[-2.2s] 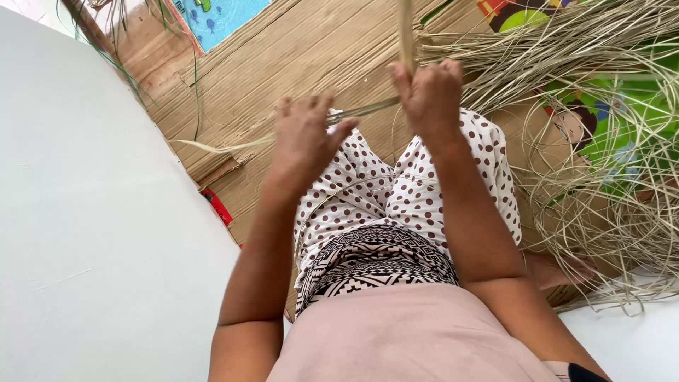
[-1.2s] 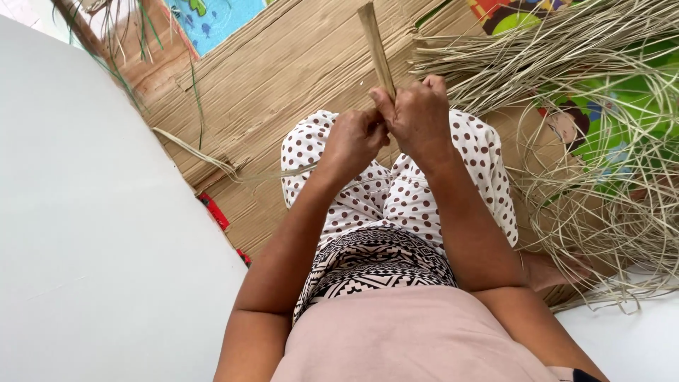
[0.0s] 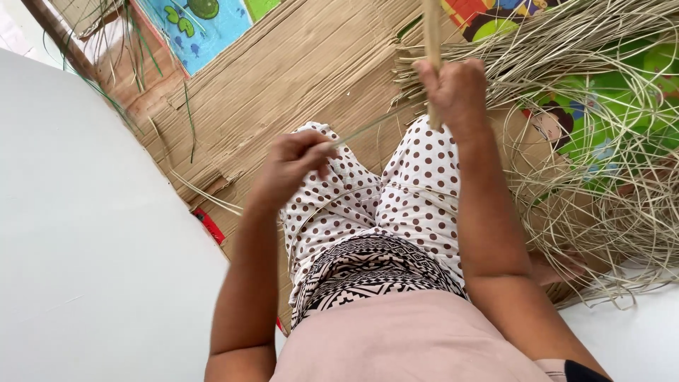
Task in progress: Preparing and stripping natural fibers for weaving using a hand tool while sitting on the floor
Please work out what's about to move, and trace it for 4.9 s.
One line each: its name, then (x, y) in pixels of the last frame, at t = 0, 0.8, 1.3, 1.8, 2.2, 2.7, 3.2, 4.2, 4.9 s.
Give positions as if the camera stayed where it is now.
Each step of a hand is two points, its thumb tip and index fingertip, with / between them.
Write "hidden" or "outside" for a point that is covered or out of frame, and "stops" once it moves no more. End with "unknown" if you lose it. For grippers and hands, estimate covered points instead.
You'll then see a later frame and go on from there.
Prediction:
flat bamboo scraping tool: (433, 58) (465, 120) hidden hidden hidden hidden (313, 153) (314, 180) (321, 144)
small bunch of dried fiber strips: (361, 131) (415, 143) (322, 156) (332, 213) (262, 222) (273, 224) (310, 184) (296, 169) (311, 180)
left hand: (329, 147)/(333, 152) (404, 133)/(408, 124) (277, 167)/(282, 163) (311, 205)/(312, 208) (238, 243)/(245, 233) (246, 238)/(250, 231) (244, 170)/(218, 149) (269, 142)/(277, 136) (279, 150)/(284, 135)
right hand: (420, 62)/(433, 87) (448, 139)/(421, 125) unknown

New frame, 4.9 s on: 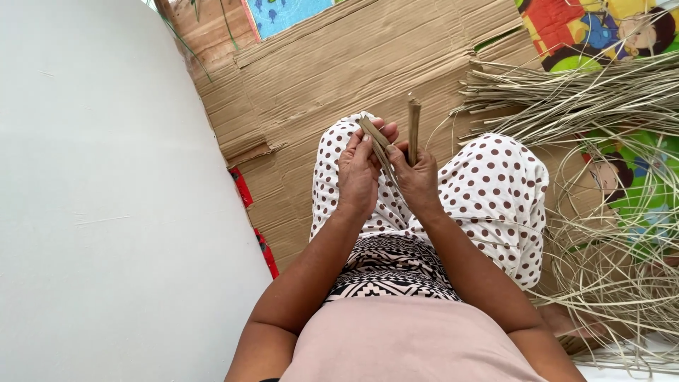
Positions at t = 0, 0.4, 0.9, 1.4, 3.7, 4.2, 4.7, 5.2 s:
flat bamboo scraping tool: (413, 140) (517, 126) (430, 120) (468, 122) hidden hidden outside (517, 32)
small bunch of dried fiber strips: (390, 173) (418, 153) (395, 139) (385, 138) (476, 170) (475, 273) (473, 272) (436, 265)
left hand: (368, 134)/(377, 121) (364, 108)/(378, 101) (364, 118)/(383, 120) (202, 101)/(211, 104) (388, 186)/(388, 194) (456, 253)/(454, 254) (479, 260)/(465, 260) (389, 154)/(391, 150)
right hand: (383, 147)/(384, 155) (501, 123)/(456, 123) (410, 116)/(415, 149) (447, 130)/(459, 159) outside unknown

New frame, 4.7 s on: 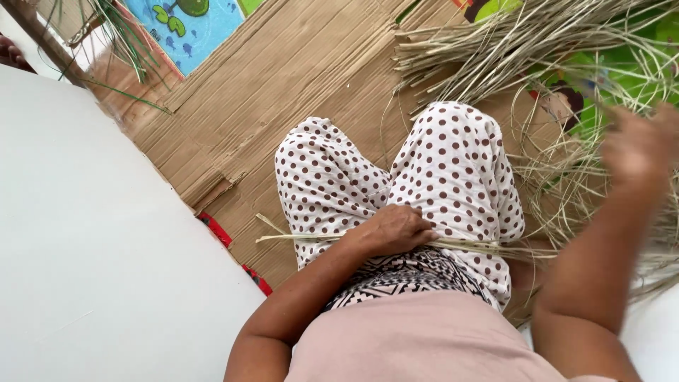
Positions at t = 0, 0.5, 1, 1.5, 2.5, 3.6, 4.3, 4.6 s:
flat bamboo scraping tool: (610, 108) (406, 8) (404, 17) (433, 16) (342, 190) (624, 93) (512, 107) (548, 95)
small bunch of dried fiber strips: (446, 243) (409, 247) stops
small bunch of dried fiber strips: hidden hidden hidden hidden (431, 108) hidden (505, 73) (467, 54)
left hand: (434, 235)/(424, 238) (321, 161)/(323, 156) (321, 158)/(317, 159) (325, 160)/(321, 162) (352, 163)/(360, 170) (139, 145)/(161, 144) (469, 108)/(461, 116) (445, 98)/(446, 108)
right hand: (594, 109)/(627, 89) (420, 29)/(409, 25) (413, 29)/(413, 31) (445, 44)/(428, 36) (353, 186)/(349, 179) (613, 72)/(607, 69) (500, 88)/(490, 84) (544, 71)/(543, 75)

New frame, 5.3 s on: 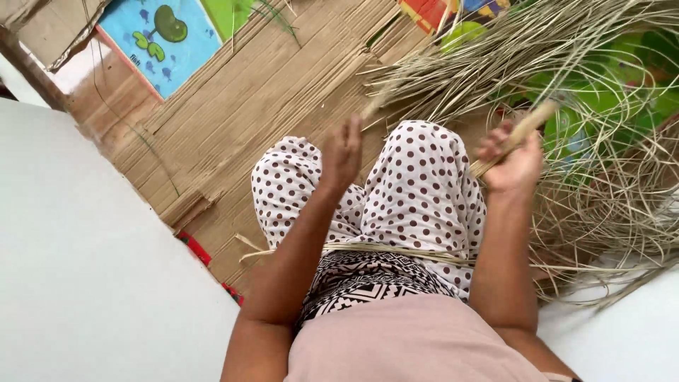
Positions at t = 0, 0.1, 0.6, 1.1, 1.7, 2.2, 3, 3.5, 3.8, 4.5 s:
flat bamboo scraping tool: (515, 138) (479, 131) (380, 138) (394, 135) (387, 143) (334, 150) (340, 151) (344, 152) (337, 155) (424, 134)
small bunch of dried fiber strips: (408, 72) (413, 84) (364, 99) (382, 134) (353, 93) (368, 105) (334, 89) (375, 115) (365, 115) (371, 135)
left hand: (358, 118)/(357, 122) (367, 133)/(373, 140) (338, 164)/(352, 156) (352, 186)/(361, 176) (329, 158)/(332, 158) (332, 165)/(338, 167) (314, 155)/(317, 160) (340, 159)/(343, 163) (333, 166)/(338, 169) (339, 181)/(339, 187)
right hand: (544, 125)/(513, 119) (497, 121)/(477, 128) (358, 140)/(359, 139) (367, 149)/(368, 154) (389, 126)/(370, 137) (339, 154)/(350, 181) (382, 158)/(380, 171) (357, 157)/(340, 143) (351, 166)/(338, 154) (430, 124)/(400, 119)

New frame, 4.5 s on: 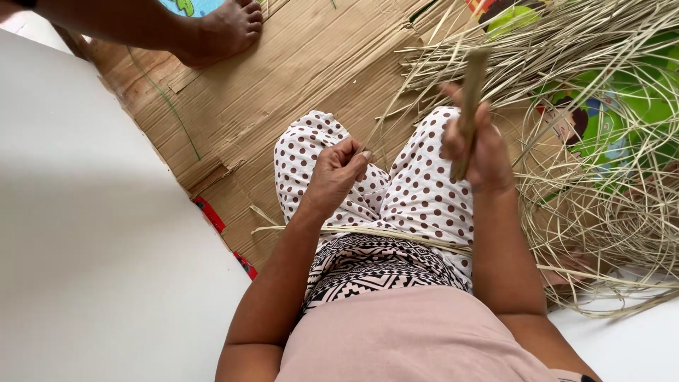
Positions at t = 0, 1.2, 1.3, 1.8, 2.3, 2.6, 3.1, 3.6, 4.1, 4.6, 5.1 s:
flat bamboo scraping tool: (467, 115) (383, 138) (383, 136) (442, 81) (387, 123) (383, 140) (459, 131) (512, 102) (422, 132) (397, 125) (375, 120)
small bunch of dried fiber strips: (408, 111) (407, 109) (406, 109) (420, 106) (411, 89) (419, 93) (436, 128) (417, 109) (402, 86) (394, 79) (408, 93)
left hand: (369, 157)/(368, 163) (377, 145)/(385, 140) (375, 151)/(381, 151) (365, 164)/(368, 172) (378, 136)/(381, 143) (379, 147)/(381, 155) (363, 164)/(364, 170) (350, 163)/(342, 174) (363, 126)/(368, 126) (362, 130)/(365, 126) (367, 134)/(368, 130)
right hand: (475, 104)/(441, 97) (384, 153)/(382, 129) (389, 151)/(386, 127) (447, 89)/(442, 66) (391, 141)/(391, 150) (384, 131)/(389, 158) (469, 104)/(457, 132) (522, 81)/(506, 102) (428, 140)/(427, 156) (402, 129)/(411, 147) (375, 129)/(388, 153)

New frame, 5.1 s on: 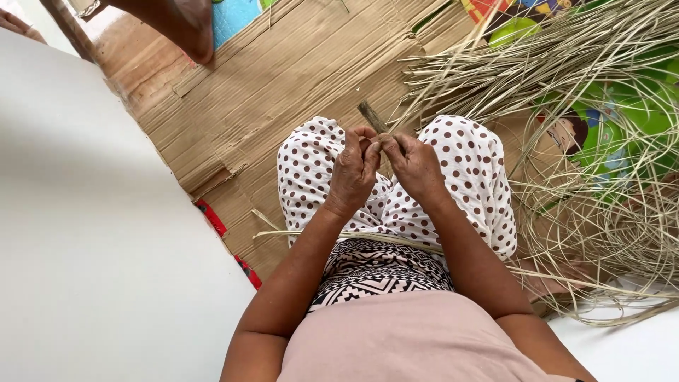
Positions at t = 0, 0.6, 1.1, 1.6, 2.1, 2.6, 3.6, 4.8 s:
flat bamboo scraping tool: (382, 129) (435, 135) (398, 137) (366, 139) (394, 128) (474, 67) (384, 128) hidden
small bunch of dried fiber strips: (416, 104) (435, 104) (392, 83) (397, 105) (394, 111) (420, 116) (395, 117) (360, 108)
left hand: (374, 143)/(375, 139) (364, 150)/(366, 156) (337, 150)/(343, 155) (361, 141)/(366, 151) (359, 156)/(365, 164) (354, 168)/(354, 174) (357, 149)/(357, 156) (301, 146)/(305, 152)
right hand: (382, 138)/(394, 162) (435, 107)/(441, 142) (468, 134)/(458, 136) (374, 149)/(365, 130) (398, 139)/(391, 120) (479, 74)/(469, 60) (382, 135)/(397, 144) (479, 89)/(472, 106)

